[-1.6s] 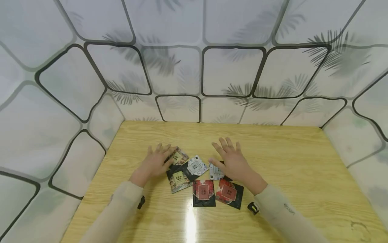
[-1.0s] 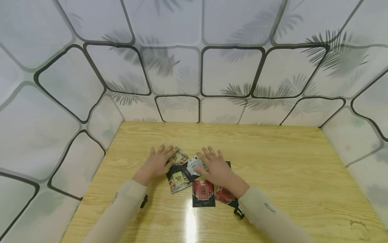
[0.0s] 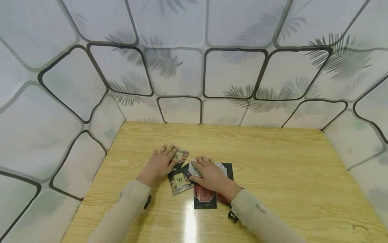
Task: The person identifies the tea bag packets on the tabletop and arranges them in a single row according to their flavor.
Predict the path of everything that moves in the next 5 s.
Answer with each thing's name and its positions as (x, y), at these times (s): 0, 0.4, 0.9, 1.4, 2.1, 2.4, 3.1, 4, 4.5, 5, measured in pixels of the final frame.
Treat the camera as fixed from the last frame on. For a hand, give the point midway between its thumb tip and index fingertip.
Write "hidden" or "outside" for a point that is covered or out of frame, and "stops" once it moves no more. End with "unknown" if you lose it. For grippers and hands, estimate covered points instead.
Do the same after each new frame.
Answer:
yellow and black tea packet: (178, 158) (178, 157) (179, 153) (177, 148) (176, 143) (176, 142) stops
left hand: (178, 153) (179, 152) (180, 148) (178, 143) (177, 138) unknown

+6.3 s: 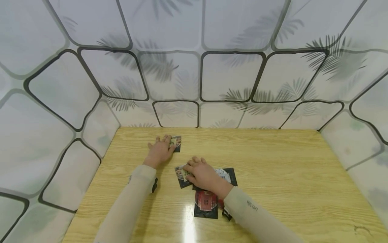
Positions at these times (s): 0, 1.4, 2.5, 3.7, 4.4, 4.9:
yellow and black tea packet: (186, 175) (193, 156) (192, 147) stops
right hand: (184, 172) (191, 153) (190, 144) (189, 142) (192, 164) (195, 180)

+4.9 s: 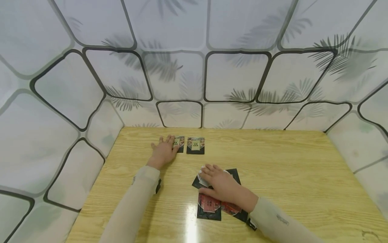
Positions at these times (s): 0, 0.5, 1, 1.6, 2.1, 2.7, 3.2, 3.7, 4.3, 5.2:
white and black tea packet: (205, 180) (205, 180) (207, 179) (210, 173) (215, 165) (216, 159) (216, 155) (216, 151) (216, 148) (216, 147)
right hand: (199, 181) (201, 185) (202, 184) (206, 175) (212, 168) (212, 160) (211, 156) (210, 152) stops

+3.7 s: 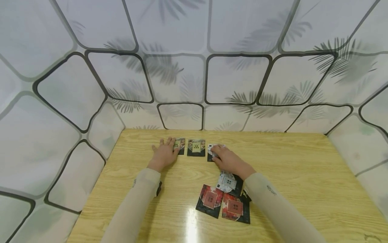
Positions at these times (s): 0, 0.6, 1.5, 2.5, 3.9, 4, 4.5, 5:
white and black tea packet: (230, 184) (230, 184) (230, 184) (230, 184) (232, 183) (233, 182) (238, 179) (241, 176)
right hand: (211, 154) (211, 150) (212, 151) (216, 173) (224, 183) (225, 182) (232, 176) (235, 173)

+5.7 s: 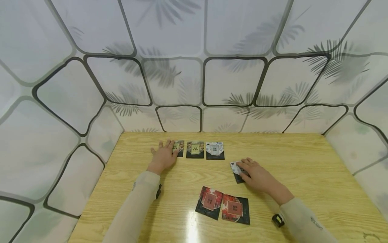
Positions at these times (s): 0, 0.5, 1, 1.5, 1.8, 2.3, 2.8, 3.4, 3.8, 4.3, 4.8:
white and black tea packet: (243, 171) (243, 168) (241, 163) (239, 158) (238, 155) (237, 152) stops
right hand: (238, 168) (238, 164) (236, 159) (234, 154) (233, 151) (231, 148) (231, 148) (231, 149) (224, 159) (210, 187) (205, 201)

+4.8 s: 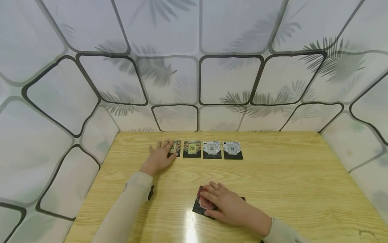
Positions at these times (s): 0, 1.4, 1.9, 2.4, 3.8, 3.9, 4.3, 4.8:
red and black tea packet: (207, 202) (216, 186) (222, 181) (231, 178) (247, 174) (249, 173) (253, 169) (256, 163)
right hand: (202, 201) (214, 188) (220, 183) (228, 180) (242, 176) (244, 175) (247, 171) (251, 164)

